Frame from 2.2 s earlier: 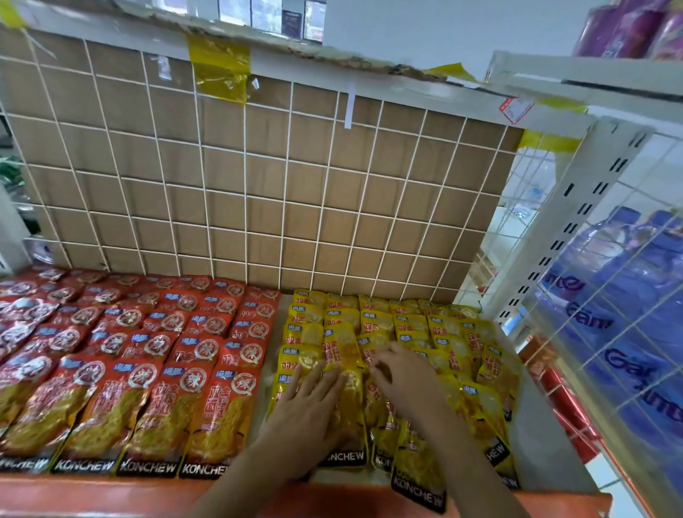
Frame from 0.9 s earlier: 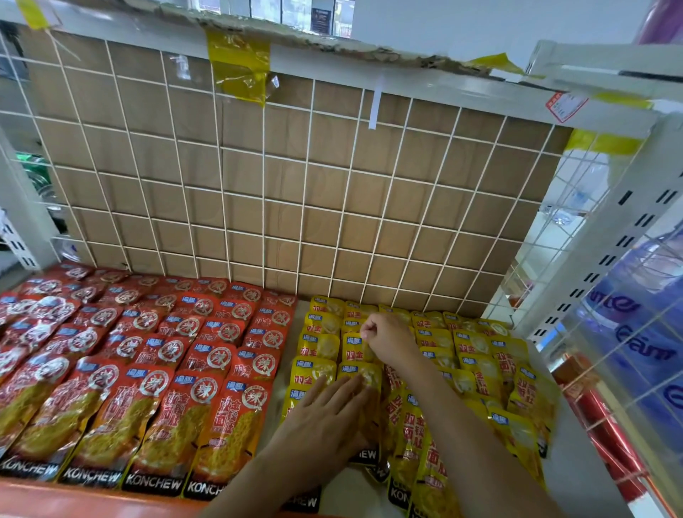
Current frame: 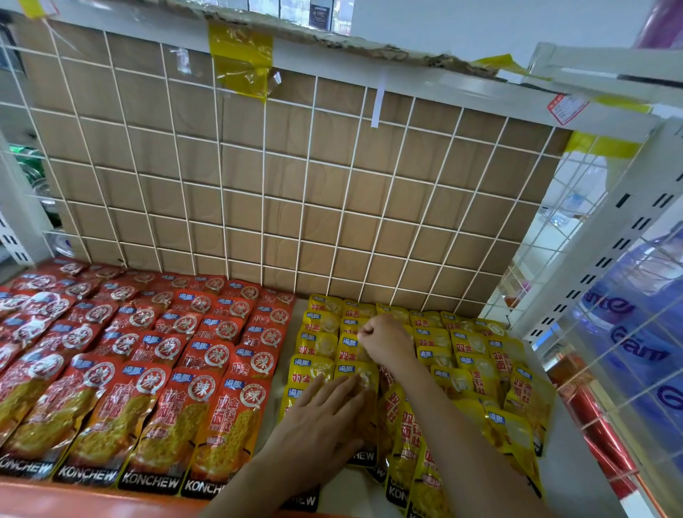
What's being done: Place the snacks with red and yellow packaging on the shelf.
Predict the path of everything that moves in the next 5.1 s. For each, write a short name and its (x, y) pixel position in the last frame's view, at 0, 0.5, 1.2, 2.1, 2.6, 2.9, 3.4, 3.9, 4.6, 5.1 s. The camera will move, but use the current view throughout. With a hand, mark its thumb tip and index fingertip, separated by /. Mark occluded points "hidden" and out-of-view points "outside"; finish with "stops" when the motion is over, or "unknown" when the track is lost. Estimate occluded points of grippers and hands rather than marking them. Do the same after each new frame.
yellow KONCHEW snack packet: hidden hidden hidden (391, 414) (424, 355) (411, 355) (354, 456) (357, 460) (362, 471) (362, 471)
yellow KONCHEW snack packet: (430, 483) (430, 483) (430, 483) (430, 483) (430, 483) (430, 483) (430, 483) (430, 483) (438, 502) (445, 510)
yellow KONCHEW snack packet: (403, 449) (403, 449) (403, 449) (403, 449) (403, 449) (403, 449) (403, 449) (403, 449) (402, 448) (419, 451)
left hand: (362, 447)/(364, 397) (361, 442)/(362, 394) (363, 427)/(363, 396) (366, 432)/(362, 397) (367, 433)/(365, 399) (349, 412)/(355, 369) (346, 460)/(359, 414) (361, 487)/(360, 437) (369, 484)/(365, 435) (366, 460)/(370, 413)
right hand: (363, 330)/(365, 347) (361, 331)/(363, 339) (359, 328)/(363, 329) (411, 357)/(414, 369) (454, 312)/(450, 322) (450, 309)/(446, 319) (352, 375)/(353, 380) (388, 377)/(374, 368) (391, 441)/(414, 377) (404, 402)/(420, 368)

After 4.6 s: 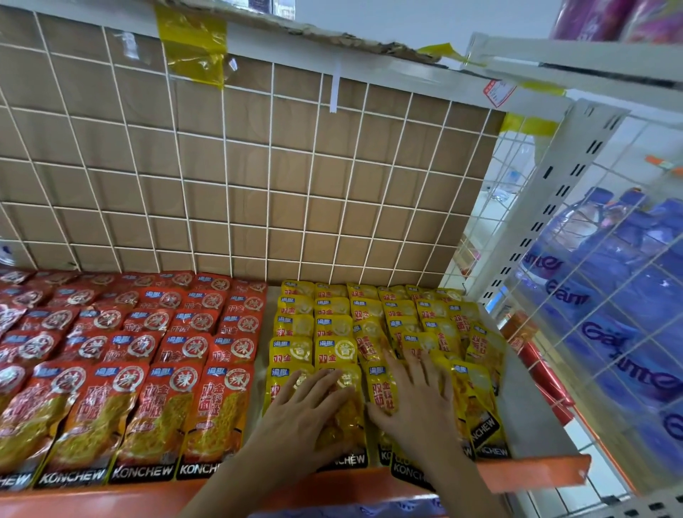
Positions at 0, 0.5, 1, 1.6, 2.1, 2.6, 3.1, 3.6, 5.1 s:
yellow KONCHEW snack packet: (416, 443) (423, 449) (426, 432) (426, 432) (426, 432) (426, 432) (427, 433) (417, 421) (381, 388)
yellow KONCHEW snack packet: (382, 406) (402, 407) (424, 397) stops
yellow KONCHEW snack packet: (370, 344) (370, 344) (374, 355) (374, 354) (371, 353) (374, 344) (377, 328) stops
left hand: (356, 440)/(347, 400) (351, 420)/(351, 380) (362, 375)/(351, 364) (362, 372)/(352, 358) (365, 379)/(355, 375) (384, 383)/(380, 353) (395, 368)/(398, 335) (402, 354)/(414, 347) (368, 339)/(374, 328)
right hand: (372, 398)/(387, 343) (380, 365)/(392, 334) (356, 335)/(371, 311) (363, 313)/(366, 313) (368, 310)/(372, 312) (376, 306)/(375, 310) (424, 366)/(428, 351) (418, 381)/(433, 365) (398, 404)/(416, 376)

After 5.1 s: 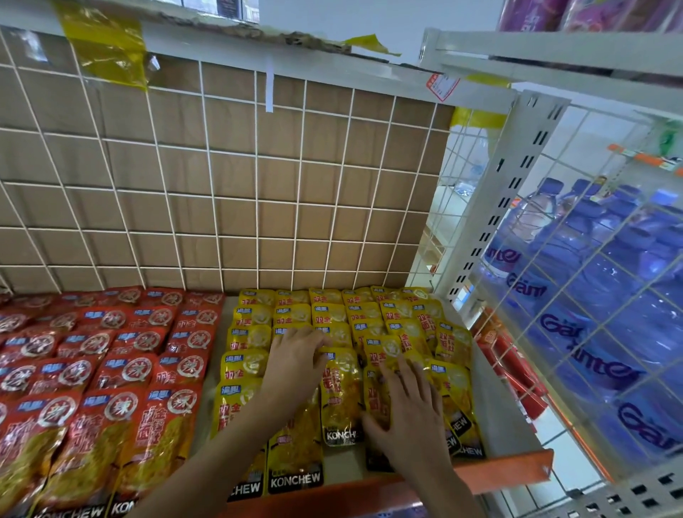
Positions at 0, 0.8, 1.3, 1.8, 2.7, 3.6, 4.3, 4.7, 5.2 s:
yellow KONCHEW snack packet: (341, 397) (342, 383) stops
left hand: (327, 346)/(334, 334) (362, 415)/(361, 366) (367, 409)/(359, 361) (326, 333)/(322, 307) (316, 324)/(334, 312) (320, 304)/(328, 300) (317, 302)/(326, 301) (332, 323)/(339, 311) (328, 326)/(336, 311)
right hand: (358, 413)/(379, 381) (365, 402)/(380, 371) (374, 392)/(379, 374) (331, 413)/(337, 362) (324, 424)/(327, 357) (317, 367)/(320, 333) (322, 376)/(319, 333) (323, 376)/(322, 331) (330, 393)/(342, 378)

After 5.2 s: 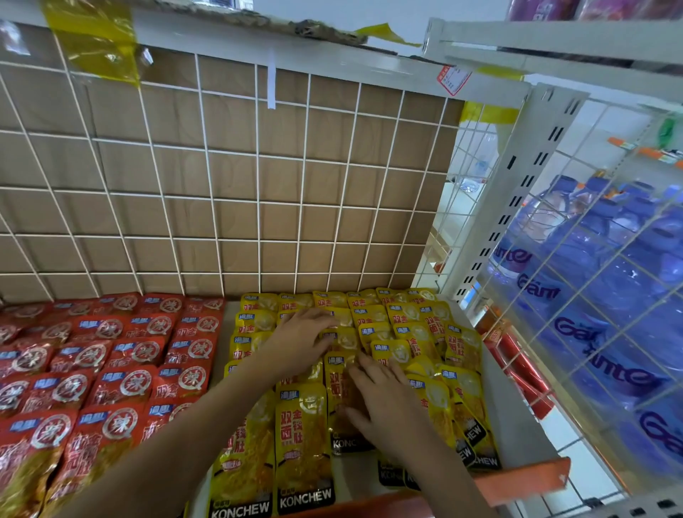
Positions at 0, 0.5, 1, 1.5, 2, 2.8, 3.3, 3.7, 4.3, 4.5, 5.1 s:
yellow KONCHEW snack packet: (345, 403) (345, 403) (345, 403) (345, 403) (345, 403) (345, 403) (345, 403) (345, 403) (341, 368) stops
yellow KONCHEW snack packet: (431, 414) (431, 414) (428, 435) (430, 434) (375, 432) (358, 441) (367, 437) stops
left hand: (334, 332)/(342, 315) (339, 342)/(350, 325) (354, 360)/(359, 333) (354, 378)/(360, 345) (362, 419)/(368, 350) (354, 420)/(341, 366) (362, 440)/(351, 400) (358, 452)/(353, 399) (359, 457)/(350, 403) (359, 457)/(351, 405) (364, 462)/(347, 404)
right hand: (339, 403)/(350, 385) (332, 396)/(341, 351) (417, 384)/(443, 369) (433, 388)/(446, 382) (400, 370)/(397, 370) (377, 426)/(373, 383) (383, 409)/(380, 383) (370, 376)/(358, 337) (342, 348)/(337, 349) stops

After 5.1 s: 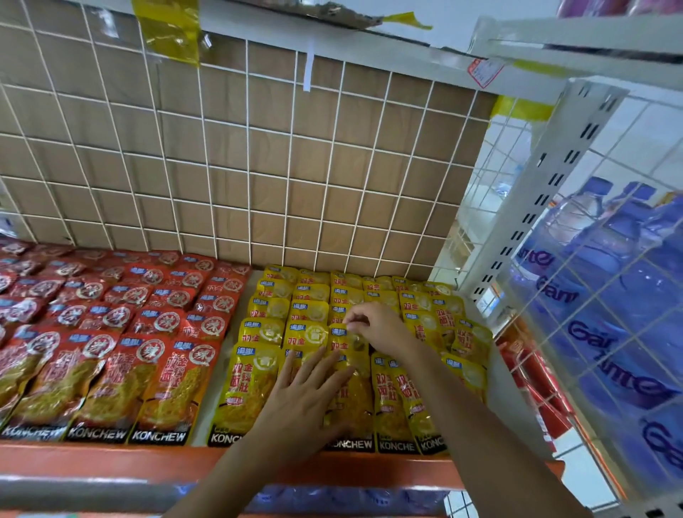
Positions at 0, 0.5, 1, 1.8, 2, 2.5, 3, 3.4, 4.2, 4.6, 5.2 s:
yellow KONCHEW snack packet: (420, 411) (425, 403) (444, 397) (464, 402) (464, 408) stops
left hand: (353, 426)/(347, 374) (362, 394)/(362, 367) (401, 384)/(400, 341) (409, 440)/(409, 405) (404, 453)/(407, 412) (401, 440)/(406, 396) (395, 436)/(411, 392) (403, 415)/(413, 380) (413, 390)/(400, 372) (415, 390)/(404, 367) (416, 390)/(407, 365)
right hand: (347, 322)/(342, 324) (398, 375)/(421, 330) (431, 377)/(452, 344) (441, 375)/(462, 339) (430, 342)/(434, 317) (389, 319)/(389, 322) (383, 321)/(385, 325) (398, 303)/(394, 303) (376, 307)/(381, 306) (377, 309)/(380, 306) (384, 317)/(377, 299)

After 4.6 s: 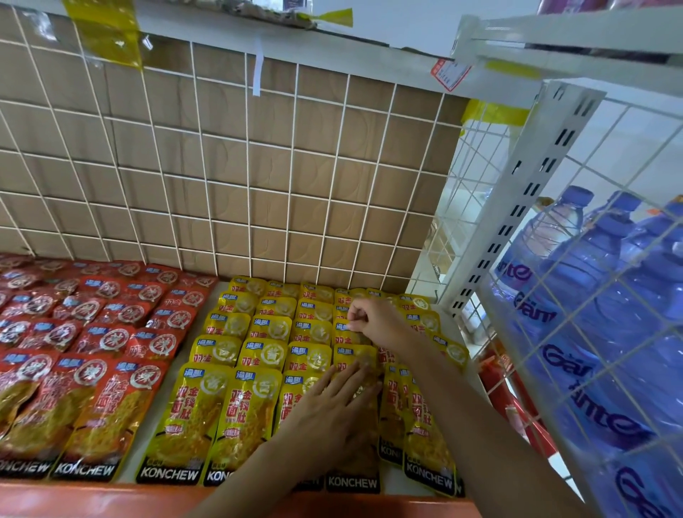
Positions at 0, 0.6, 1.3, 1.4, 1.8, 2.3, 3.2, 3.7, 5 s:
yellow KONCHEW snack packet: (426, 436) (426, 436) (426, 436) (426, 436) (426, 436) (426, 436) (428, 439) (432, 434) (449, 434)
left hand: (375, 417)/(369, 389) (375, 418)/(372, 387) (371, 434)/(371, 399) (370, 446)/(376, 404) (369, 447)/(379, 401) (371, 449)/(378, 404) (378, 366)/(369, 323) (387, 366)/(368, 324) (416, 455)/(422, 371)
right hand: (345, 325)/(348, 322) (351, 334)/(346, 314) (351, 343)/(352, 345) (352, 342)/(353, 345) (351, 336)/(353, 342) (350, 342)/(352, 348) (403, 367)/(424, 341) (401, 394)/(431, 353) (424, 402)/(449, 362)

